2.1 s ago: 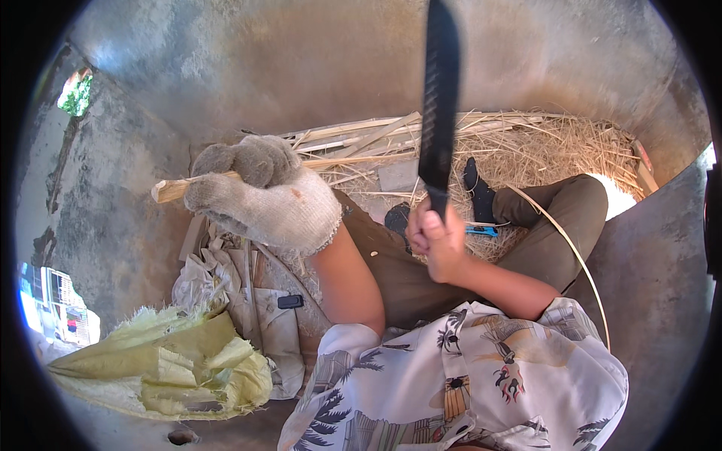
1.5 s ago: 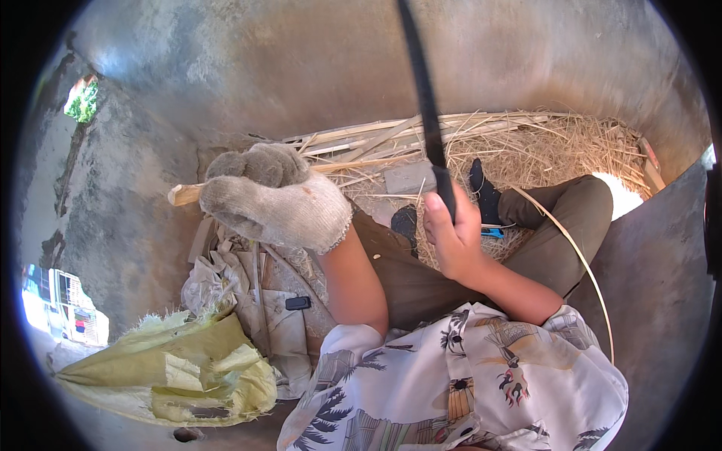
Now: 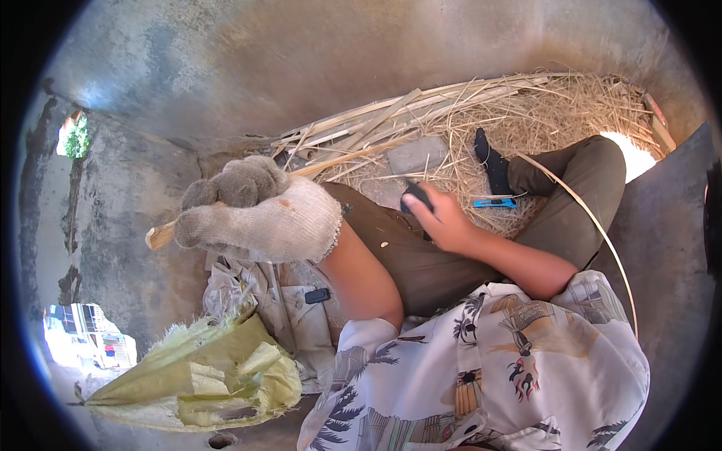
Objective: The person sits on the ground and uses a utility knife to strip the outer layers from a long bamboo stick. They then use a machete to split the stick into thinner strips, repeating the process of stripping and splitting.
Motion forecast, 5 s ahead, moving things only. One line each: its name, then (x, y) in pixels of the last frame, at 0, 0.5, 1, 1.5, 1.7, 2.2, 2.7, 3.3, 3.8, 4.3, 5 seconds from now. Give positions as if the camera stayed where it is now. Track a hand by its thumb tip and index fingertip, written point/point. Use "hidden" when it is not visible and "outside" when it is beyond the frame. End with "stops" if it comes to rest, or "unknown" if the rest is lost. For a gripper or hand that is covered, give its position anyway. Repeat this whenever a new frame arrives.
long bamboo stick: (302, 173) (291, 184) (295, 184) (305, 175) (291, 185) (295, 163) (305, 162) (309, 145) (257, 125) (253, 134) (242, 138)
black machete: (406, 184) (381, 140) (421, 99) (422, 184) (392, 111) (415, 111) (406, 187) (404, 140) (399, 134) (479, 112) (386, 162)
left hand: (180, 220)/(227, 198) (170, 231)/(212, 204) (170, 243)/(213, 213) (172, 228)/(221, 198) (171, 243)/(206, 214) (173, 216)/(218, 187) (175, 221)/(220, 182) (220, 172)/(264, 136) (257, 125)/(305, 118) (255, 135)/(302, 125) (249, 136)/(260, 134)
right hand: (419, 193)/(423, 200) (405, 180)/(415, 197) (427, 169)/(424, 187) (421, 190)/(424, 202) (410, 175)/(412, 188) (424, 171)/(420, 187) (405, 201)/(414, 209) (415, 173)/(423, 193) (410, 174)/(414, 192) (449, 173)/(435, 189) (401, 193)/(408, 200)

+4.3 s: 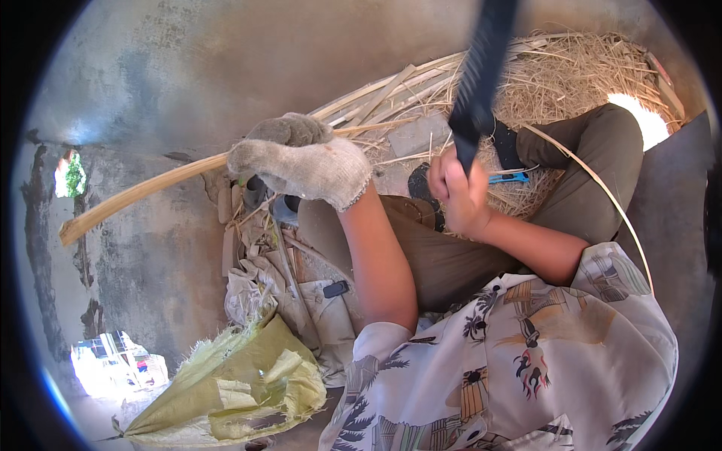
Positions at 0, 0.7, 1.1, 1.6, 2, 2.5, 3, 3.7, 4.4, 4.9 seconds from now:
long bamboo stick: (226, 160) (218, 162) (234, 172) (231, 134) (246, 122) (257, 131) (243, 142) (236, 122) (216, 170) (222, 149)
black machete: (476, 90) (381, 154) (386, 149) (394, 135) (379, 118) (412, 74) (409, 132) (376, 145) (371, 124) (379, 152)
left hand: (227, 162)/(278, 137) (222, 162)/(239, 151) (215, 178)/(230, 164) (246, 141)/(257, 115) (268, 122)/(276, 100) (267, 138)/(296, 113) (245, 158)/(295, 116) (240, 129)/(269, 115) (209, 187)/(250, 159) (205, 163)/(254, 137)
right hand: (449, 164)/(436, 181) (402, 186)/(410, 192) (400, 174)/(414, 191) (408, 164)/(416, 189) (413, 152)/(425, 181) (424, 145)/(430, 170) (418, 160)/(433, 186) (418, 176)/(428, 205) (406, 168)/(416, 191) (413, 177)/(417, 194)

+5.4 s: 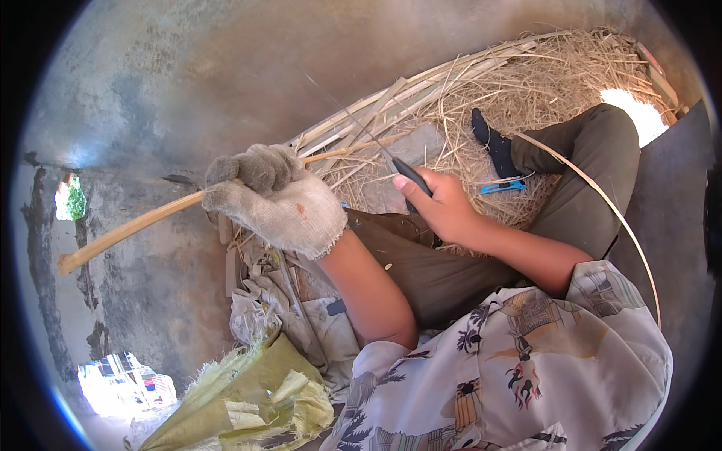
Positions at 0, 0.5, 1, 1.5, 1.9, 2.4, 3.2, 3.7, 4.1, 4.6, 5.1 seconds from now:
long bamboo stick: (243, 180) (273, 207) (269, 258) (258, 159) (247, 170) (235, 196) (232, 195) (236, 183) (241, 171) (229, 174) (227, 189)
black machete: (375, 141) (348, 194) (371, 179) (414, 115) (407, 120) (390, 110) (376, 169) (383, 110) (408, 90) (409, 159) (409, 96)
left hand: (206, 206)/(238, 167) (160, 305)/(188, 262) (166, 391)/(175, 379) (237, 149)/(238, 145) (230, 164)/(231, 161) (218, 194)/(222, 184) (214, 191)/(221, 184) (223, 179)/(225, 179) (215, 175)/(221, 154) (222, 167)/(225, 155) (223, 183)/(228, 171)
right hand: (401, 181)/(411, 199) (404, 217)/(416, 209) (408, 210)/(413, 204) (423, 177)/(422, 189) (408, 193)/(409, 205) (417, 173)/(421, 203) (402, 202)/(409, 211) (404, 168)/(405, 191) (411, 156)/(411, 177) (417, 183)/(430, 205) (420, 152)/(418, 170)

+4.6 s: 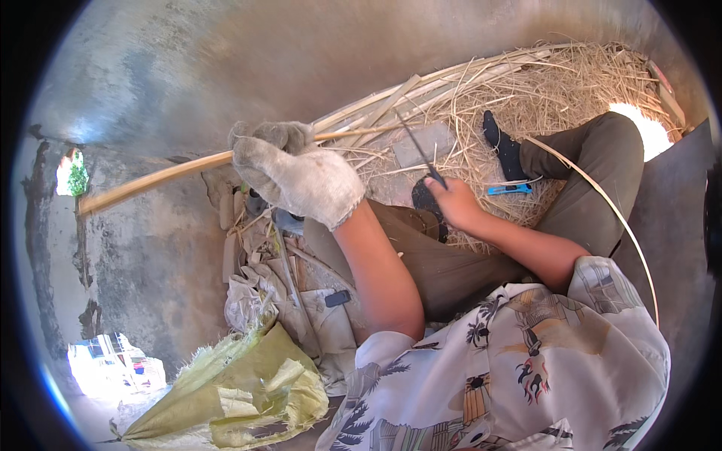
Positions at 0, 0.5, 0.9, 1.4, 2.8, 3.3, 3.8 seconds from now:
long bamboo stick: (248, 152) (244, 167) (234, 166) (268, 140) (246, 149) (381, 109) (512, 108)
black machete: (422, 154) (430, 92) (410, 177) (440, 140) (458, 138) (486, 186) (486, 186)
blue utility knife: (509, 188) (509, 188) (509, 188) (509, 188) hidden (477, 56) (582, 55)
left hand: (242, 143)/(244, 133) (242, 161)/(245, 150) (235, 162)/(237, 148) (245, 139)/(234, 127) (274, 118)/(271, 114) (339, 169)/(336, 125) (559, 177)/(523, 144)
right hand: (429, 179)/(439, 201) (437, 147)/(432, 165) (420, 191)/(428, 200) (444, 163)/(451, 180) (485, 172)/(488, 170) outside/(444, 11) outside/(546, 39)

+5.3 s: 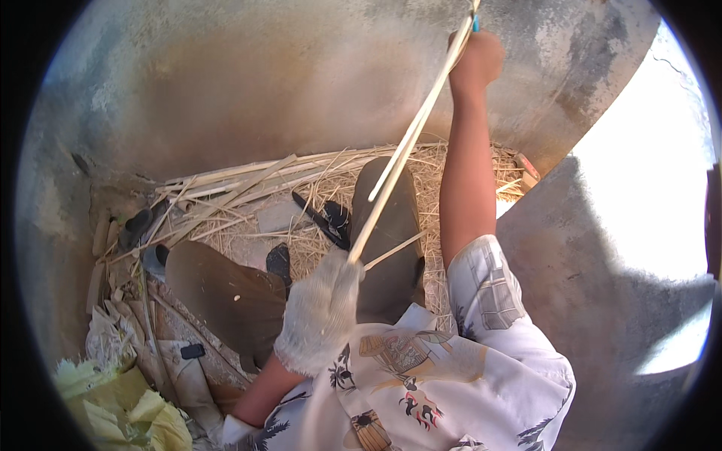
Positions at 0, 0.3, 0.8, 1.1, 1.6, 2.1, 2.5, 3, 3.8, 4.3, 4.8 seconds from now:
long bamboo stick: (399, 163) (338, 156) (355, 131) (403, 151) (362, 141) (386, 150) (363, 187) (340, 157) (383, 158) (373, 170) (369, 160)
blue utility knife: (475, 25) (465, 69) (368, 172) (461, 56) (374, 197) (447, 68) (517, 73) (347, 203) (409, 148) (412, 117) (379, 181)
left hand: (358, 275)/(355, 274) (311, 294)/(314, 297) (342, 232)/(336, 224) (355, 274)/(350, 264) (334, 246)/(334, 241) (341, 273)/(332, 256) (289, 335)/(283, 316) (319, 257)/(318, 257) (326, 292)/(324, 285) (324, 306)/(317, 291) (317, 294)/(309, 281)
right hand: (462, 36)/(462, 42) (458, 76)/(464, 81) (370, 143)/(377, 164) (458, 69)/(460, 72) (375, 174)/(382, 187) (449, 71)/(449, 75) (514, 80)/(515, 83) (342, 183)/(349, 191) (404, 142)/(408, 145) (407, 127)/(412, 128) (391, 165)/(395, 166)

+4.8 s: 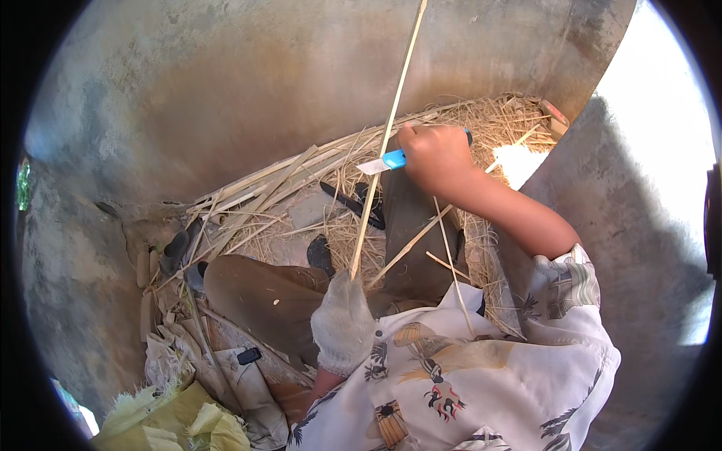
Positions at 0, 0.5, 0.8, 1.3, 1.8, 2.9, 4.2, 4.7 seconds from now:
long bamboo stick: (386, 138) (387, 141) (363, 130) (378, 132) (367, 138) (404, 147) (437, 144) (375, 118)
blue utility knife: (402, 157) (413, 114) (383, 169) (404, 40) (391, 74) (431, 80) (393, 178) (393, 135)
left hand: (356, 284)/(346, 272) (362, 299)/(361, 288) (360, 289)/(356, 274) (366, 301)/(362, 283) (367, 303)/(365, 288) (371, 317)/(371, 306) (378, 292)/(383, 289) (366, 241)/(365, 246)
right hand: (410, 139)/(415, 138) (418, 112)/(422, 113) (385, 132)/(393, 143) (411, 46)/(413, 50) (398, 72)/(397, 71) (437, 73)/(440, 79) (393, 160)/(403, 168) (384, 120)/(392, 131)

